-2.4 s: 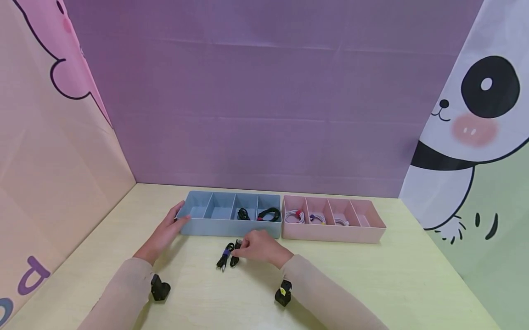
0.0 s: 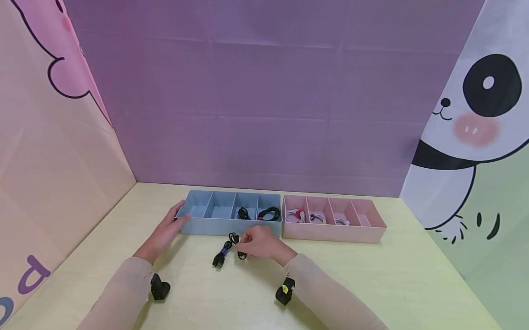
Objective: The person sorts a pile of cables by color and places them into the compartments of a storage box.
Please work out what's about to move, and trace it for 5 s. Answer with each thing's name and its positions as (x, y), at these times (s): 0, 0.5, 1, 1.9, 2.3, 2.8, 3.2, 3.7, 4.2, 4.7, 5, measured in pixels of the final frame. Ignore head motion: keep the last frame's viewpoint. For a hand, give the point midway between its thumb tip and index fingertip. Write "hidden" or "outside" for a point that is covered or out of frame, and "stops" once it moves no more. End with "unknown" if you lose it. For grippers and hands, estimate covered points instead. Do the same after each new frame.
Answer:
small black coiled cable: (237, 246) (235, 243) (232, 241) (230, 229) (228, 224) (226, 218) (224, 211) (223, 206) (225, 204) (226, 205) (216, 216)
right hand: (232, 246) (230, 242) (227, 240) (224, 229) (223, 224) (220, 217) (219, 211) (217, 205) stops

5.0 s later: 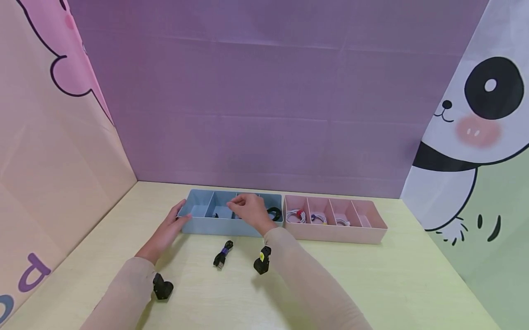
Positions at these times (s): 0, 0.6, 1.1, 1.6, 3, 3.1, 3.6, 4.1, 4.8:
right hand: (222, 204) (223, 205) (223, 210) (219, 220) (216, 246) (216, 249) (218, 252) stops

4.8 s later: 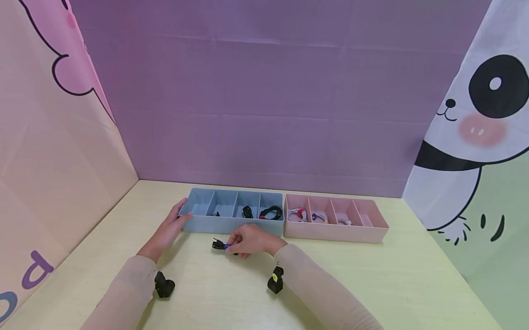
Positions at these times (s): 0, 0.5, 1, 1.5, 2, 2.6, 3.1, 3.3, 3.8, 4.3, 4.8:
black cable with purple tie: (225, 247) (222, 240) (219, 231) (217, 222) (213, 217) (209, 211) (205, 206) (203, 206) (203, 204) (201, 206) (200, 212)
right hand: (222, 248) (220, 241) (217, 233) (214, 225) (211, 221) (207, 213) (202, 208) (201, 207) stops

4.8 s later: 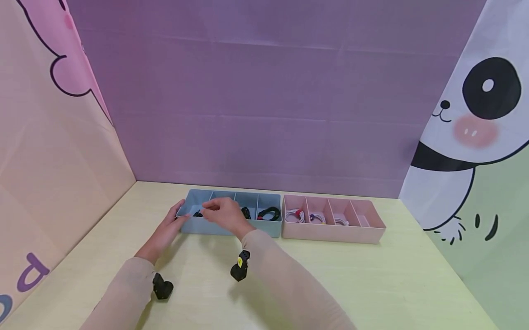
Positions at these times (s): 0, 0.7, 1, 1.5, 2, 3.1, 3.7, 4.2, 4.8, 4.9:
right hand: (196, 208) (200, 210) (205, 213) (208, 216) (212, 222) (234, 225) (248, 227) (259, 232) (280, 234) (283, 234)

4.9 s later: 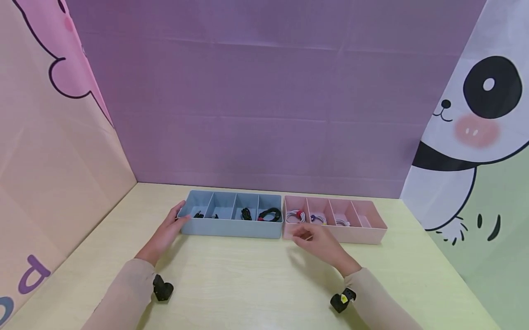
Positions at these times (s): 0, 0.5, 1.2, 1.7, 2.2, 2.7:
right hand: (284, 235) (300, 234) (323, 233) (335, 230) (343, 229) (352, 225)

